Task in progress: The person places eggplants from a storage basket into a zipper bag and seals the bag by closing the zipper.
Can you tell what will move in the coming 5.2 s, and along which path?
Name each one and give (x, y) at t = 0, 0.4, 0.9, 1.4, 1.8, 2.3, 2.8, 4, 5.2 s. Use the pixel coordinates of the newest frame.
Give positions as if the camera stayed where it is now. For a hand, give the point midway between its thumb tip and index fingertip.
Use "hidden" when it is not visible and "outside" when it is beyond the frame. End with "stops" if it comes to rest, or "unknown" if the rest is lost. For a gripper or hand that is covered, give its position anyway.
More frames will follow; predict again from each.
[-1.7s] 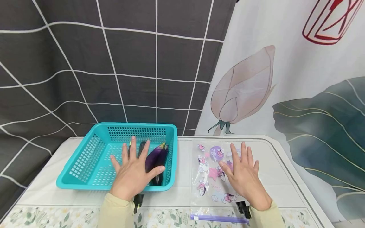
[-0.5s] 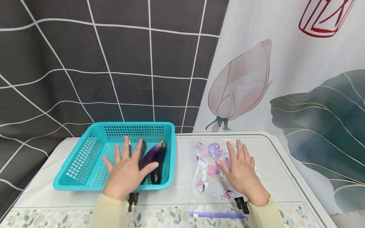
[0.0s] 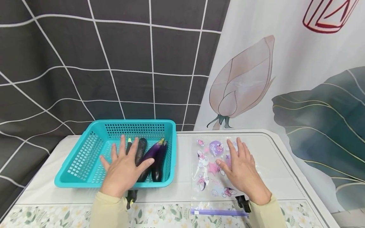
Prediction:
left hand: (146, 148) (137, 148) (130, 150) (130, 152) (133, 154) (131, 150) (129, 148) (131, 159) (131, 162)
right hand: (226, 151) (224, 154) (228, 163) (227, 170) (225, 178) (223, 197) (224, 208) (229, 213) (229, 211)

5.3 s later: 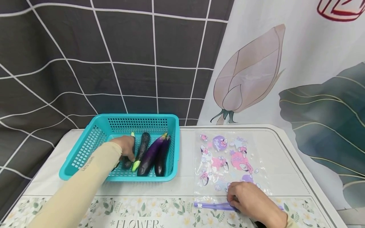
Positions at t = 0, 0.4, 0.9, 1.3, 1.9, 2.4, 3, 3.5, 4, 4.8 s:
dark eggplant with light green stem: (131, 151) (130, 151) (128, 150) (126, 148) (125, 143) (125, 142) (127, 141) (129, 141) (132, 142) (138, 140)
left hand: (134, 156) (134, 156) (131, 154) (127, 149) (127, 145) (127, 145) (129, 144) (130, 145) (131, 147) (133, 150)
right hand: (232, 206) (232, 206) (233, 204) (232, 201) (231, 198) (230, 194) (231, 192) (232, 191) (232, 185) (231, 177)

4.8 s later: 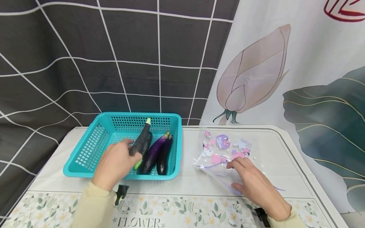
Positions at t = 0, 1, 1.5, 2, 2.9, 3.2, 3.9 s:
dark eggplant with light green stem: (141, 139) (155, 145) (163, 150) (173, 154) (188, 162) (194, 165) (197, 170)
left hand: (136, 148) (149, 153) (158, 156) (168, 160) (181, 167) (186, 170) (192, 174)

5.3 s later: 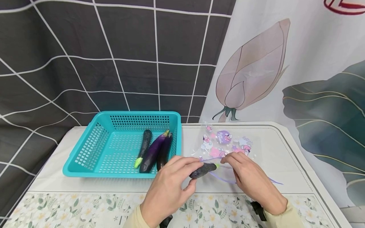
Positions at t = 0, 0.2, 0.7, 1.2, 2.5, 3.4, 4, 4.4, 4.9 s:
dark eggplant with light green stem: (202, 170) (202, 170) (203, 170) (203, 169) (209, 167) stops
left hand: (202, 172) (203, 173) (204, 173) (206, 173) stops

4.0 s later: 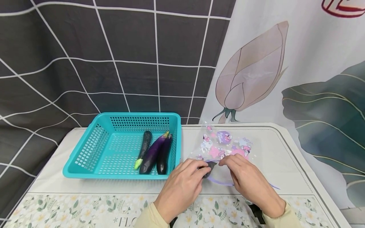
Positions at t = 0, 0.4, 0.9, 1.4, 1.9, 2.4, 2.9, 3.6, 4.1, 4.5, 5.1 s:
left hand: (209, 174) (209, 174) (209, 174) (210, 175) (210, 176) (210, 178) (209, 178) (211, 178) (211, 179) (213, 179) (213, 180)
right hand: (229, 167) (229, 167) (228, 168) (228, 168) (227, 168) (227, 169) (226, 170) stops

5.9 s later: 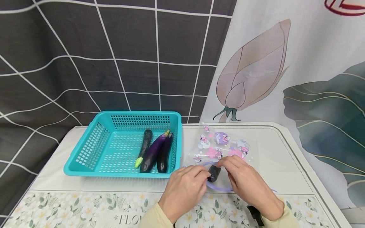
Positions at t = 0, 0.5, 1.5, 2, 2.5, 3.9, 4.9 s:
left hand: (211, 179) (204, 172) (194, 164) (189, 161) (183, 158) (164, 149) (156, 147)

